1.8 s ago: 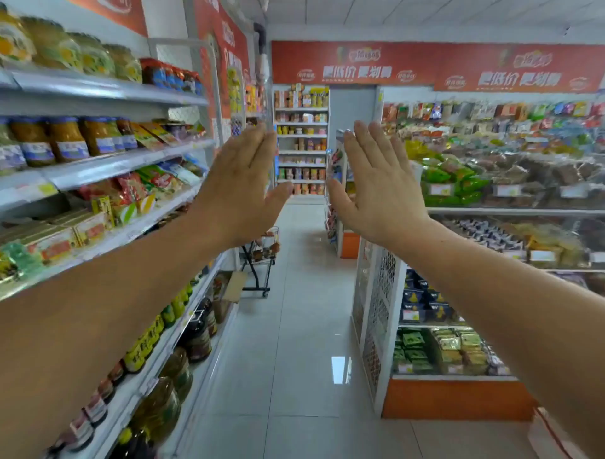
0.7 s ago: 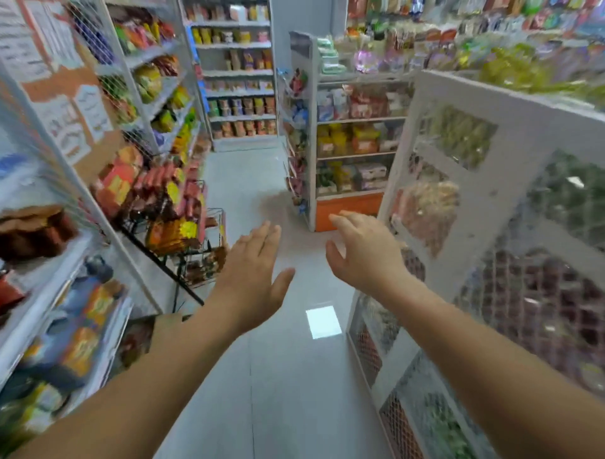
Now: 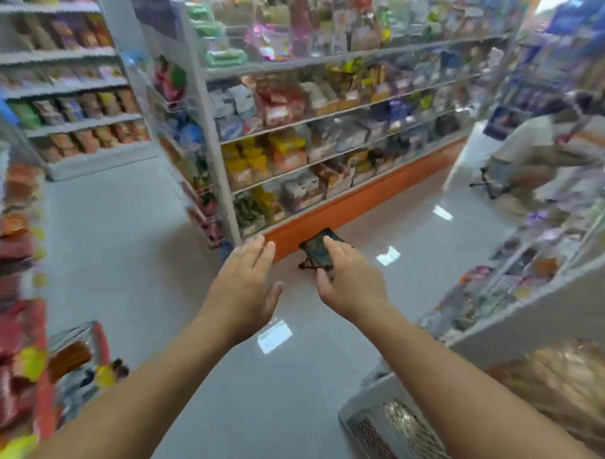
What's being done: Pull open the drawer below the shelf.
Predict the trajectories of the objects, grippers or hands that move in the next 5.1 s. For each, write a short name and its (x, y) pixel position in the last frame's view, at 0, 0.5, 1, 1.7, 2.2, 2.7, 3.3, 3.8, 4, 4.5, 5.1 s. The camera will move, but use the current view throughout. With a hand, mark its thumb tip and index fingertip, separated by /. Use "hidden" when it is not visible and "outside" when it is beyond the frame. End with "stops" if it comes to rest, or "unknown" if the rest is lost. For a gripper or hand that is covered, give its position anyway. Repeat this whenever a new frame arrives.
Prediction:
orange drawer: hidden (422, 309) (422, 309) (422, 309) (422, 309) (422, 309) (422, 309) (410, 309) (410, 309) (408, 308) (403, 309)
left hand: (281, 287)/(269, 244) (354, 187)/(359, 167) (421, 191)/(435, 185) (449, 237)/(465, 243) (426, 268)/(439, 277) (413, 302)/(424, 310) (413, 306)/(427, 314) (410, 307)/(424, 316) (409, 305)/(422, 315) (410, 302)/(415, 307) (402, 298)/(407, 298)
right hand: (321, 270)/(326, 239) (377, 183)/(385, 180) (447, 198)/(454, 203) (464, 241)/(460, 248) (422, 279)/(427, 285) (409, 304)/(418, 310) (403, 311)/(417, 321) (405, 312)/(420, 325) (406, 311)/(419, 324) (411, 306)/(399, 310) (411, 301)/(396, 309)

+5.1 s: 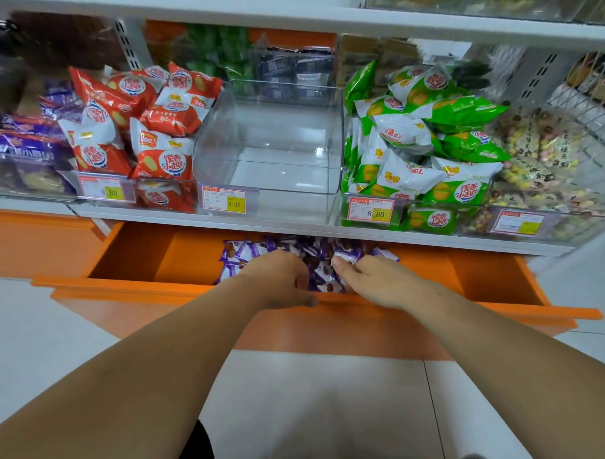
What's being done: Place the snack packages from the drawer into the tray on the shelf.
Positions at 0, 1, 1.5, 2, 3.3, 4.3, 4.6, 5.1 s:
orange drawer: (317, 298) (301, 326) stops
bunch of purple and white snack packets: hidden hidden hidden hidden hidden (306, 295) (306, 296) (301, 316)
left hand: (319, 299)/(302, 293) (309, 306)/(300, 300) (298, 349)/(272, 357) (287, 333)/(274, 332) (299, 292)/(285, 286) (317, 286)/(302, 285) (317, 288)/(293, 288) (308, 320)/(298, 307)
right hand: (333, 258)/(362, 292) (312, 252)/(334, 281) (298, 306)/(325, 333) (304, 302)/(327, 313) (319, 315)/(319, 291) (326, 297)/(323, 285) (338, 328)/(323, 288) (337, 304)/(337, 291)

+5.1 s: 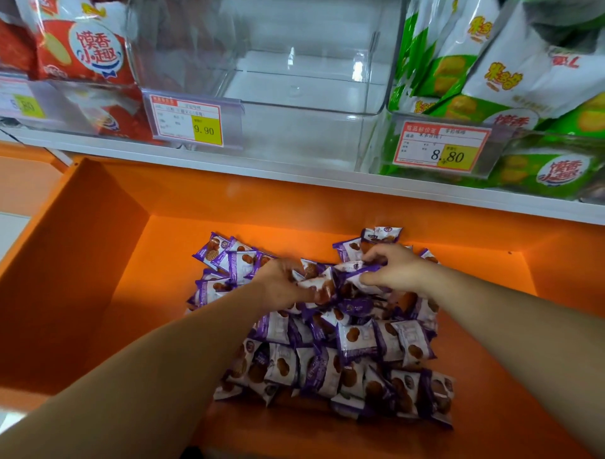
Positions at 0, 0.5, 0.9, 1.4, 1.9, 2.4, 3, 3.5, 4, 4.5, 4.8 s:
bunch of purple and white snack packets: (310, 289) (320, 290) (303, 269) (184, 132) (210, 110) (200, 122) (167, 8) (267, 79) (242, 100) (244, 108) (244, 108)
bunch of purple and white snack packets: (364, 277) (361, 271) (376, 259) (368, 137) (304, 12) (295, 24) outside (310, 11) (314, 89) (314, 117) (314, 117)
left hand: (319, 296)/(308, 276) (334, 302)/(317, 283) (319, 269)/(293, 240) (218, 152)/(173, 123) (235, 103)/(212, 103) (228, 127)/(209, 109) outside/(178, 18) (279, 95)/(268, 76) (252, 82)/(252, 46) (243, 31)/(251, 20) (289, 258)/(275, 256)
right hand: (359, 278)/(361, 260) (359, 287)/(354, 255) (364, 253)/(379, 231) (343, 124)/(388, 71) (294, 16)/outside (285, 36)/outside outside (310, 47)/(307, 0) (303, 73)/(304, 28) (259, 15)/(271, 17) (311, 289)/(360, 301)

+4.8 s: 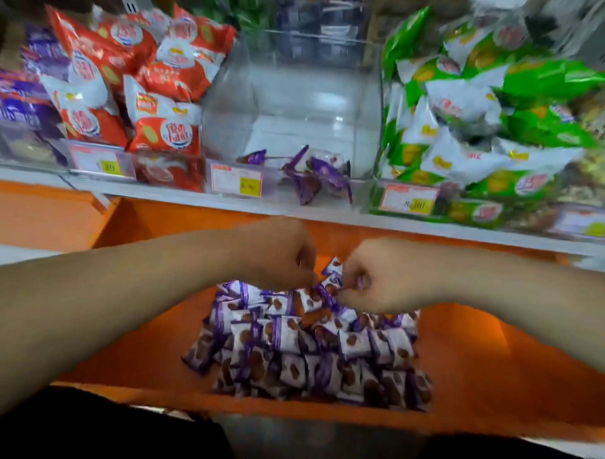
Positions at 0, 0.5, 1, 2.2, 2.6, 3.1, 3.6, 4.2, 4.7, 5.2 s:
small handful of purple and white snack packets: hidden hidden (283, 324) (280, 123) (267, 143) (258, 148) hidden hidden hidden hidden
small handful of purple and white snack packets: hidden hidden (360, 313) (314, 136) (310, 163) (307, 164) (310, 147) hidden hidden hidden
purple and white snack packet: hidden hidden hidden hidden (277, 139) (272, 101) (295, 61) (290, 41) (289, 70) (300, 73)
purple and white snack packet: hidden hidden hidden hidden hidden (298, 164) (325, 75) (318, 80) (333, 68) (336, 59)
left hand: (314, 274)/(303, 273) (279, 390)/(310, 317) (281, 339)/(293, 311) (279, 149)/(297, 111) (265, 146)/(295, 120) (273, 122)/(274, 94) (306, 70)/(297, 55) (302, 51)/(277, 2) (296, 88)/(292, 50) (296, 89)/(293, 41)
right hand: (334, 294)/(365, 301) (342, 367)/(322, 304) (346, 328)/(352, 318) (291, 130)/(299, 131) (298, 146)/(304, 139) (297, 163)/(300, 158) (325, 46)/(332, 58) (328, 84)/(334, 51) (335, 77)/(334, 56) (336, 68)/(335, 36)

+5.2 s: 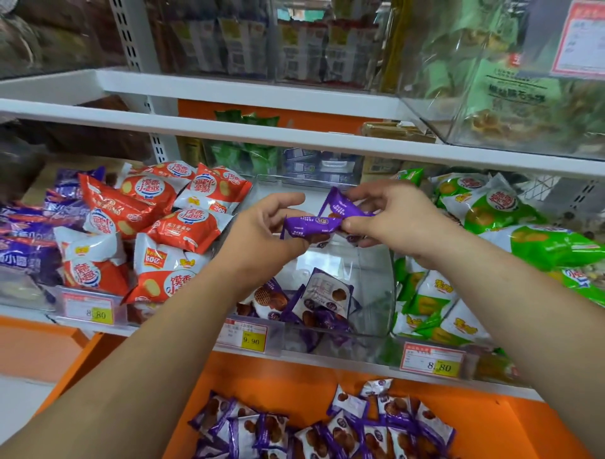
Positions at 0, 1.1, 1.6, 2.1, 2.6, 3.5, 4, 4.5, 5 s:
purple and white snack packet: (310, 230) (308, 233) (316, 243) (330, 243) (346, 246) hidden hidden hidden hidden
purple and white snack packet: (342, 213) (339, 217) (328, 226) (329, 228) (338, 232) stops
purple and white snack packet: (328, 292) (328, 292) (328, 292) (328, 292) (328, 292) (328, 292) (329, 263) (334, 255) (344, 243)
left hand: (306, 244)/(303, 203) (306, 245)/(300, 223) (304, 249)/(305, 241) (319, 247)/(312, 241) (345, 252)/(321, 231) (343, 284)/(310, 286) (327, 254)/(320, 268) (326, 308)/(317, 282) (312, 276)/(306, 268)
right hand: (344, 225)/(342, 197) (352, 222)/(334, 202) (336, 234)/(328, 223) (358, 210)/(342, 205) (356, 221)/(344, 221) (334, 263)/(322, 250) (321, 279)/(327, 264) (347, 234)/(334, 235) (361, 225)/(343, 221)

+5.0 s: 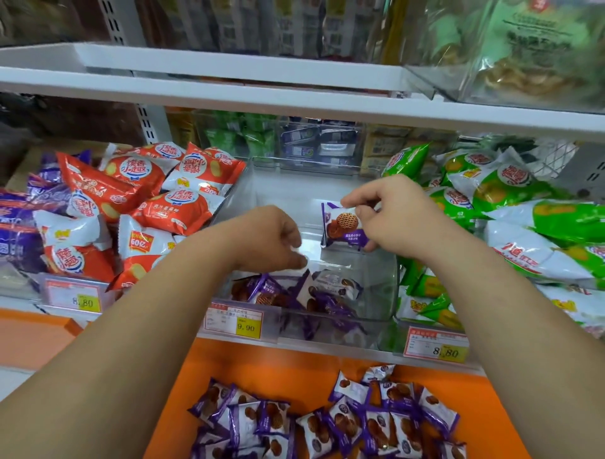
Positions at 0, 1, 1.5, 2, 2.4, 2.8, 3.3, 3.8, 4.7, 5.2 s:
purple and white snack packet: (344, 225) (350, 209) (329, 218) (332, 225) (335, 225) (344, 231) (348, 226) hidden hidden hidden
purple and white snack packet: hidden (297, 229) (292, 239) (297, 242) (325, 247) (334, 247) (349, 250) (348, 254) (343, 265) (343, 265)
purple and white snack packet: hidden (278, 295) (278, 295) (278, 295) (278, 295) (278, 295) (278, 295) (277, 297) (295, 244) (295, 229)
purple and white snack packet: (337, 284) (337, 284) (337, 284) (337, 284) (337, 284) (337, 284) (337, 284) (341, 296) (338, 232) (341, 212)
left hand: (310, 259)/(304, 252) (282, 220)/(287, 210) (293, 244)/(297, 221) (296, 248)/(291, 222) (323, 254)/(323, 235) (324, 256)/(324, 238) (345, 258)/(332, 241) (303, 282)/(284, 280) (280, 235)/(290, 242) (283, 239)/(297, 223)
right hand: (361, 205)/(342, 202) (351, 206)/(350, 189) (336, 220)/(325, 199) (340, 233)/(342, 227) (353, 222)/(347, 222) (353, 235)/(343, 234) (361, 215)/(357, 219) (309, 282)/(311, 275) (364, 234)/(323, 203) (340, 228)/(343, 186)

